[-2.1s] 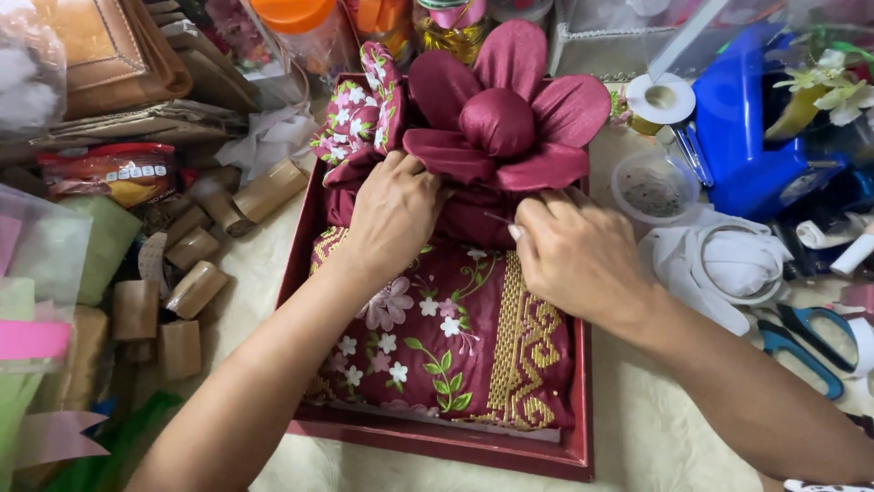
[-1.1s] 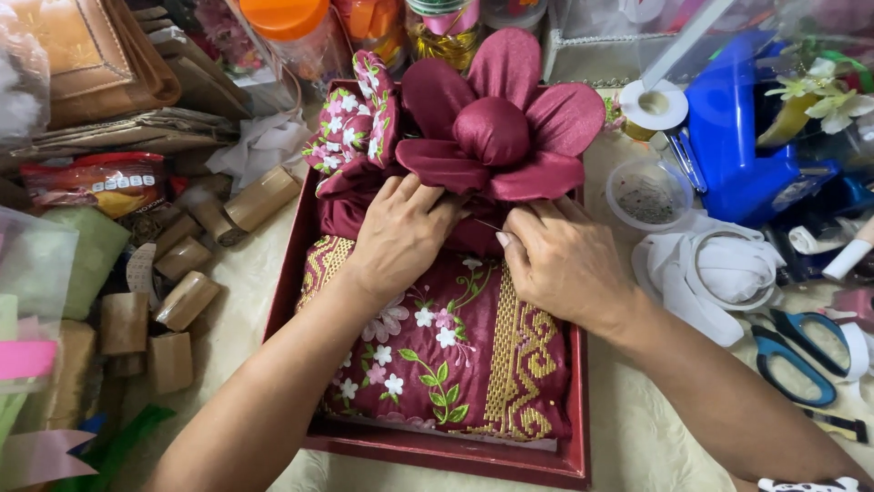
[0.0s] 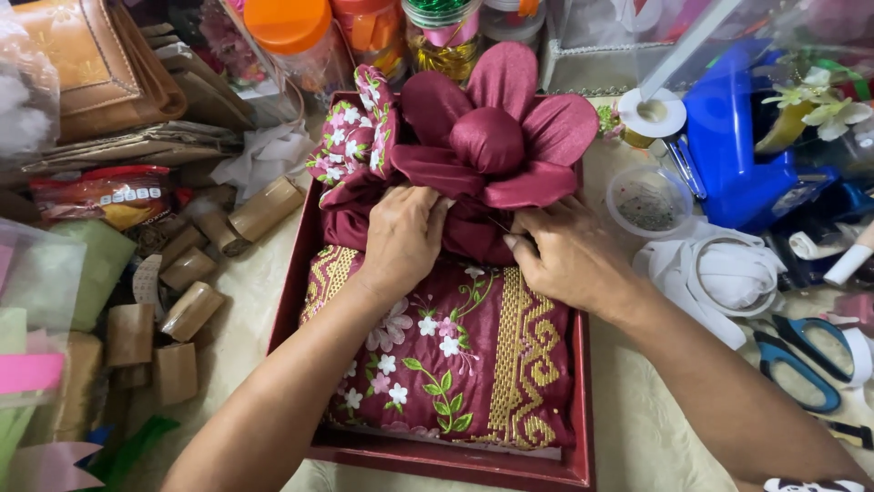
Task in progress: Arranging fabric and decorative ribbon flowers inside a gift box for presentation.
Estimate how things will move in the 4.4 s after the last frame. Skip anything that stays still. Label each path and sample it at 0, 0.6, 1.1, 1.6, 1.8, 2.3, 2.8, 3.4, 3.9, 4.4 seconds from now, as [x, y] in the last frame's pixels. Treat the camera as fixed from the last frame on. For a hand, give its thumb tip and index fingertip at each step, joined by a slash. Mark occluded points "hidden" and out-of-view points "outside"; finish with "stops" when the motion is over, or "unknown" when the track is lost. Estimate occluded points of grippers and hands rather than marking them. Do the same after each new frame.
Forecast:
small metal straight pin: [500, 227] [497, 218] [504, 223] [494, 226] [493, 217] [486, 218] [477, 217] [474, 212] hidden hidden
left hand: [442, 204]/[446, 197] [460, 208]/[456, 197] [437, 206]/[443, 191] [443, 206]/[446, 196] [444, 206]/[448, 193] [442, 205]/[445, 189] [444, 203]/[446, 179] [448, 202]/[445, 183] stops
right hand: [517, 243]/[520, 239] [510, 231]/[516, 232] [519, 239]/[527, 242] [514, 239]/[518, 247] [509, 230]/[516, 235] [505, 236]/[504, 238] [480, 234]/[487, 235] [478, 225]/[484, 230] stops

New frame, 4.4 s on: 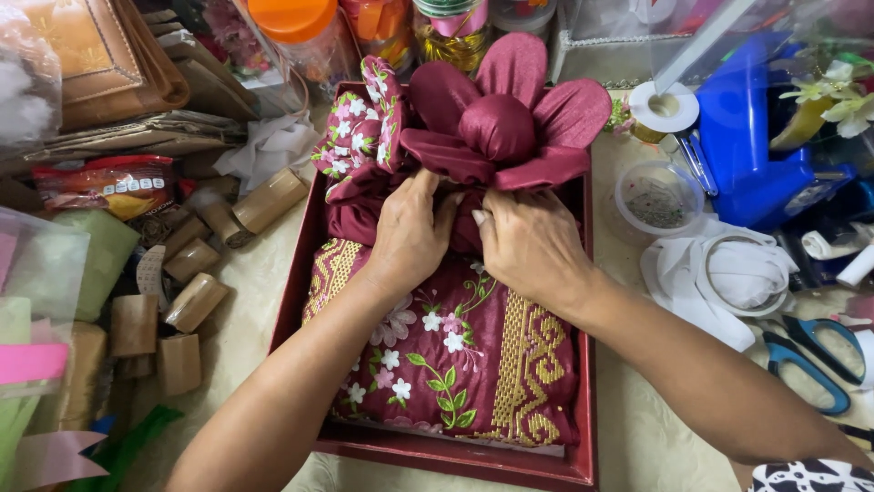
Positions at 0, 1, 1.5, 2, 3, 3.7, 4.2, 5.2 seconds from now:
left hand: [458, 199]/[454, 183] [471, 203]/[479, 192] [477, 204]/[479, 196] [474, 204]/[470, 211] [461, 199]/[463, 198] [448, 195]/[451, 193] [444, 200]/[449, 197] [442, 208]/[441, 203]
right hand: [483, 217]/[488, 223] [484, 207]/[483, 202] [491, 211]/[482, 201] [534, 216]/[520, 208] [573, 117]/[559, 101] [577, 181]/[566, 169] [578, 190]/[566, 179] [583, 197]/[570, 188]

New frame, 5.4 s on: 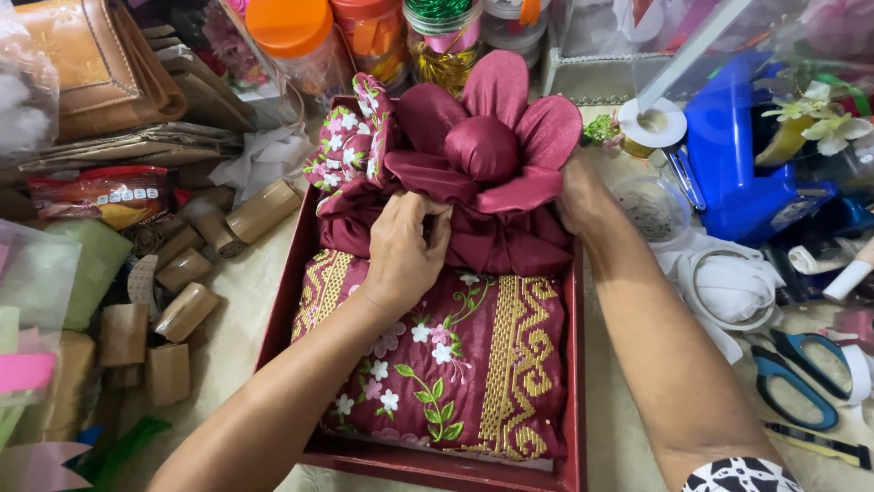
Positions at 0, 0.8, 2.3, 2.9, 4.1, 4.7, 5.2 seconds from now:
large maroon satin flower: [482, 148] [481, 156] [480, 157] [497, 177] stops
left hand: [439, 219]/[441, 215] [452, 215]/[447, 208] [447, 203]/[435, 207] [475, 314]/[465, 272] [435, 312]/[406, 241] [352, 231]/[321, 168] [399, 263]/[390, 178]
right hand: [579, 217]/[564, 208] [578, 223]/[562, 214] [565, 139]/[540, 136] [591, 171]/[584, 162] [432, 291]/[428, 233] [521, 299]/[512, 252] [513, 286]/[506, 240]

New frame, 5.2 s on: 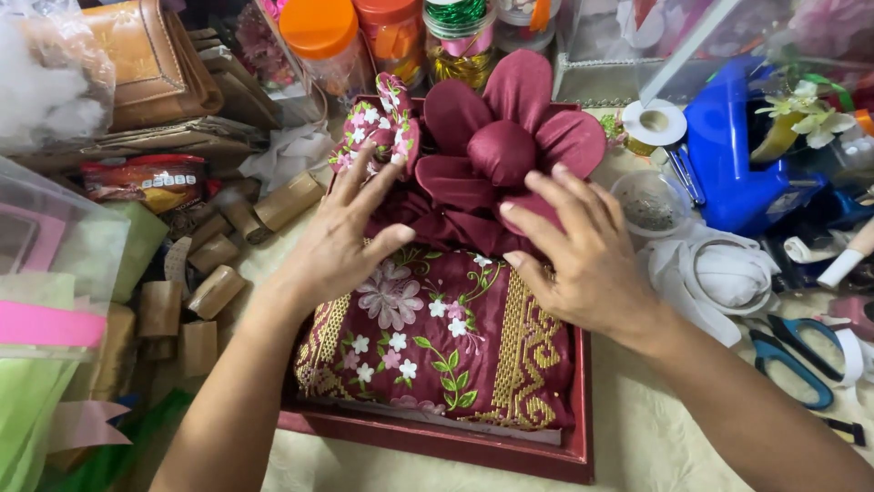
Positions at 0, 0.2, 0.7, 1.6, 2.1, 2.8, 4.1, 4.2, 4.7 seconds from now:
red gift box with embroidered fabric: [437, 284] [437, 284] [440, 280] [431, 298] [433, 288] [425, 287] [386, 263] [377, 262] [379, 238]
large maroon satin flower: [501, 153] [501, 153] [504, 151] [476, 157] [471, 143] [432, 142] [403, 106] [409, 97] [415, 66]
left hand: [411, 229]/[403, 157] [334, 196]/[318, 150] [332, 271]/[335, 258] [291, 346]/[290, 306] [318, 377]/[292, 329] [344, 418]/[295, 373] [251, 342]/[249, 311] [246, 356]/[236, 323] [255, 326]/[240, 293]
right hand: [513, 254]/[508, 210] [593, 253]/[615, 202] [569, 325]/[571, 276] [570, 335]/[564, 267] [588, 294]/[569, 237] [574, 265]/[539, 218] [541, 199]/[521, 191] [539, 190]/[519, 188] [536, 166]/[522, 178]

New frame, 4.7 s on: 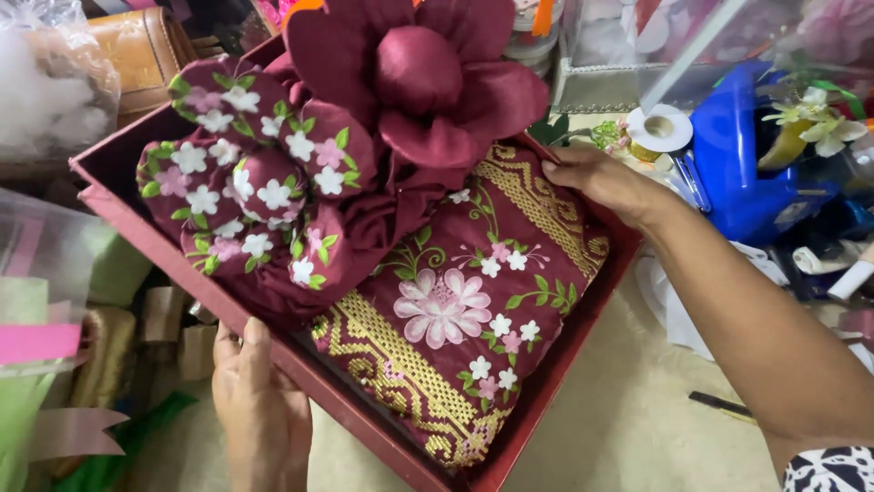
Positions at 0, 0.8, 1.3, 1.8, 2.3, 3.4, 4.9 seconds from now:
red gift box with embroidered fabric: [382, 239] [403, 228] [424, 226] [405, 204] [444, 247] [443, 251] [449, 239]
large maroon satin flower: [419, 68] [545, 43] [532, 36] [462, 3] [424, 93] [397, 119] [403, 117]
left hand: [254, 322]/[241, 290] [276, 314]/[312, 353] [297, 332]/[236, 293] [353, 347]/[299, 321] [403, 388]/[369, 360] [217, 324]/[241, 353] [284, 198]/[289, 188]
right hand: [541, 170]/[527, 182] [592, 163]/[576, 146] [574, 139]/[554, 136] [537, 97]/[554, 114] [509, 117]/[536, 129] [512, 129]/[510, 102] [629, 293]/[642, 259]

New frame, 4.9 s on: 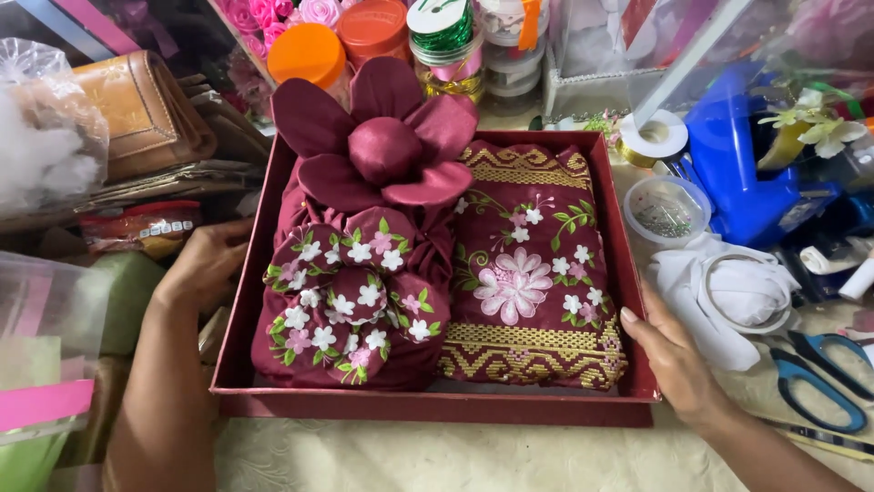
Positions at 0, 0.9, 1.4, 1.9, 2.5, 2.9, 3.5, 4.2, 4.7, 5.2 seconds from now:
large maroon satin flower: [384, 149] [386, 157] [391, 151] [384, 168] [376, 170] [377, 171] [373, 180] stops
left hand: [269, 239]/[275, 227] [282, 239]/[280, 209] [284, 246]/[287, 229] [243, 231]/[249, 223] [241, 278]/[248, 263] [239, 306]/[268, 277] [221, 290]/[238, 242] [298, 273]/[310, 238] [285, 276]/[282, 209] [311, 242]/[322, 192]
right hand: [627, 314]/[638, 275] [636, 315]/[639, 275] [633, 311]/[635, 268] [637, 313]/[644, 274] [631, 297]/[633, 250] [629, 295]/[628, 245] [514, 288]/[458, 253] [444, 285]/[429, 272] [446, 287]/[448, 291] [438, 242]/[413, 209]

